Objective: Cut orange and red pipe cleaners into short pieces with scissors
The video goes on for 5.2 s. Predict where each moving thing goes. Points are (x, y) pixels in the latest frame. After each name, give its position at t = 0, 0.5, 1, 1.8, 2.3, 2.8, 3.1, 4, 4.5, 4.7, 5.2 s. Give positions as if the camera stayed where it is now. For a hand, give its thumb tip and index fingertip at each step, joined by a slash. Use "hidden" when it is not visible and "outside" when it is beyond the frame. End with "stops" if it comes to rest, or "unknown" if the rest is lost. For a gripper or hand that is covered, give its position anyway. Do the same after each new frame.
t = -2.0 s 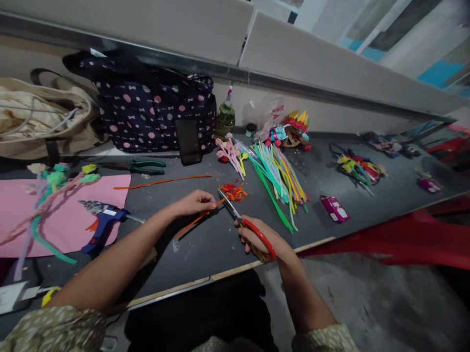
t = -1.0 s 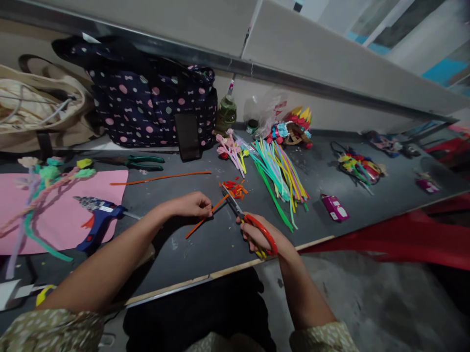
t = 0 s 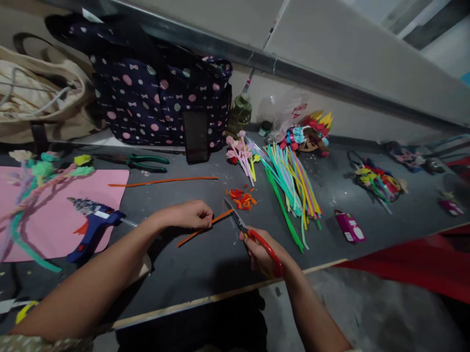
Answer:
scissors with red and yellow handles: (252, 235) (261, 241) (258, 248) (261, 242) (256, 242) (256, 239) (256, 239) (255, 236) (253, 236) (251, 239) (233, 234)
orange pipe cleaner: (206, 226) (205, 225) (203, 227) (206, 225) (208, 227) (209, 226) (209, 225) (213, 225) (212, 223) (213, 222) (211, 196)
left hand: (210, 225)/(204, 229) (211, 228)/(205, 227) (211, 229)/(205, 228) (212, 227)/(207, 226) (217, 227)/(211, 227) (220, 225)/(212, 227) (221, 224)/(212, 227) (212, 231)/(204, 231) (211, 229)/(204, 232) (212, 230)/(205, 231) (214, 202)/(207, 204)
right hand: (243, 238)/(241, 239) (254, 256)/(246, 238) (252, 259)/(246, 244) (253, 252)/(249, 239) (248, 250)/(244, 242) (247, 246)/(243, 240) (247, 245)/(243, 240) (249, 242)/(242, 237) (248, 241)/(241, 240) (247, 246)/(242, 241) (236, 244)/(237, 225)

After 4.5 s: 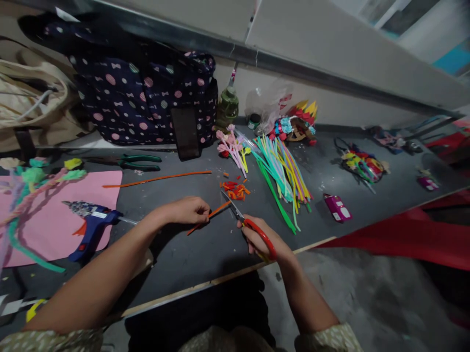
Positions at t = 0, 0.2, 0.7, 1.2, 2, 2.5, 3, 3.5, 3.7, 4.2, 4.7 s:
scissors with red and yellow handles: (248, 224) (247, 227) (230, 224) (231, 229) (231, 229) (231, 229) (231, 229) (231, 229) (231, 229) (231, 229) (229, 226)
orange pipe cleaner: (209, 216) (210, 215) (206, 190) (207, 177) (208, 179) (209, 183) (211, 185) (211, 186) (211, 185) (213, 186) (210, 198)
left hand: (209, 221)/(202, 225) (209, 222)/(203, 224) (209, 196)/(202, 198) (202, 189)/(199, 194) (202, 190)/(200, 195) (204, 193)/(203, 196) (205, 194)/(203, 198) (205, 195)/(203, 200) (205, 195)/(203, 200) (206, 195)/(203, 201) (212, 202)/(202, 208)
right hand: (244, 229)/(238, 229) (244, 234)/(238, 230) (234, 233)/(234, 216) (229, 170)/(222, 169) (232, 188)/(220, 185) (247, 186)/(235, 180) (255, 189)/(243, 180) (250, 175)/(248, 167) (239, 165)/(247, 158) (246, 178)/(248, 170) (234, 238)/(232, 215)

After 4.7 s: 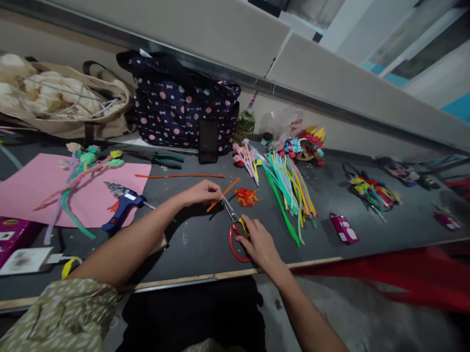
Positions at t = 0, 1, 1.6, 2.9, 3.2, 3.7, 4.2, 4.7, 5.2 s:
scissors with red and yellow handles: (236, 225) (272, 216) (255, 224) (255, 223) (254, 222) (254, 222) (251, 219) (247, 220) (255, 223)
orange pipe cleaner: (223, 195) (222, 195) (221, 204) (221, 207) (221, 207) (221, 208) (220, 206) (219, 207) (217, 194)
left hand: (225, 198)/(216, 202) (224, 199)/(214, 202) (220, 207)/(213, 208) (222, 210)/(215, 213) (221, 210)/(215, 213) (221, 211)/(213, 212) (220, 209)/(213, 211) (219, 210)/(213, 212) (220, 196)/(214, 199)
right hand: (239, 238)/(239, 216) (269, 232)/(261, 214) (250, 232)/(247, 229) (249, 229)/(248, 231) (249, 229)/(248, 231) (249, 228)/(250, 232) (246, 226)/(241, 223) (242, 231)/(242, 224) (248, 229)/(245, 221)

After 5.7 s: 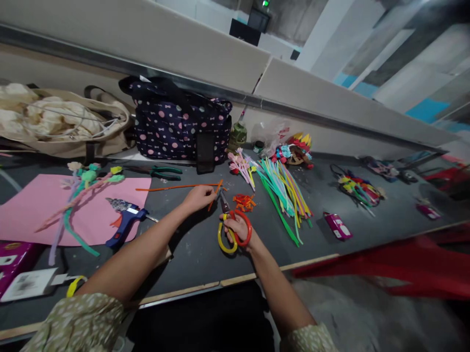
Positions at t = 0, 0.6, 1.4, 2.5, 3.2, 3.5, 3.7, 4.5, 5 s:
scissors with red and yellow handles: (229, 219) (244, 238) (263, 208) (259, 229) stops
orange pipe cleaner: (215, 195) (215, 201) (219, 208) (221, 211) (223, 215) (224, 215) (224, 216) (227, 212) (227, 212)
left hand: (216, 195)/(209, 201) (217, 200)/(211, 204) (220, 210)/(213, 213) (222, 213)/(216, 216) (226, 217)/(221, 220) (226, 217)/(221, 220) (226, 218)/(221, 220) (223, 218)/(231, 217) (225, 217)/(234, 211)
right hand: (224, 221)/(222, 218) (238, 242)/(236, 232) (266, 215)/(263, 206) (258, 239)/(260, 240) (254, 241)/(257, 242) stops

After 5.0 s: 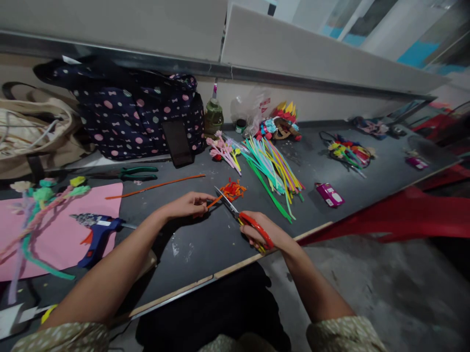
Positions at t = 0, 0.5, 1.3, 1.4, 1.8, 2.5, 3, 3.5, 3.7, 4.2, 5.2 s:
left hand: (208, 211)/(219, 202) (208, 210)/(220, 203) (209, 210)/(221, 202) (209, 210)/(221, 201) (208, 210)/(220, 203) (207, 212)/(208, 212) (206, 214)/(208, 213) (204, 214)/(202, 213) (204, 213)/(199, 213) stops
right hand: (242, 230)/(243, 228) (242, 230)/(244, 229) (241, 231)/(243, 231) (241, 231)/(243, 231) (243, 230)/(242, 229) (241, 230)/(232, 223) (240, 230)/(231, 221) (236, 232)/(229, 223) (239, 232)/(231, 220) (234, 234)/(232, 218) (241, 222)/(235, 226)

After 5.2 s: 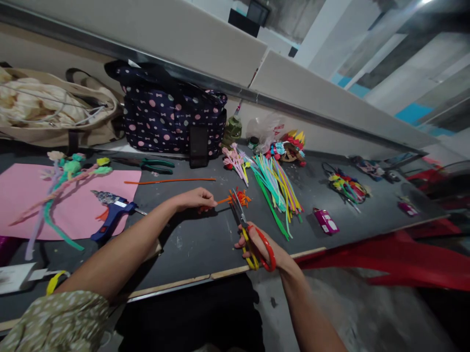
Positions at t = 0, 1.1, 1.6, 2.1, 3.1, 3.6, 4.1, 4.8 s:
right hand: (248, 226)/(239, 231) (242, 223)/(238, 234) (242, 222)/(237, 231) (242, 220)/(235, 231) (241, 217)/(236, 229) (239, 217)/(237, 232) unknown

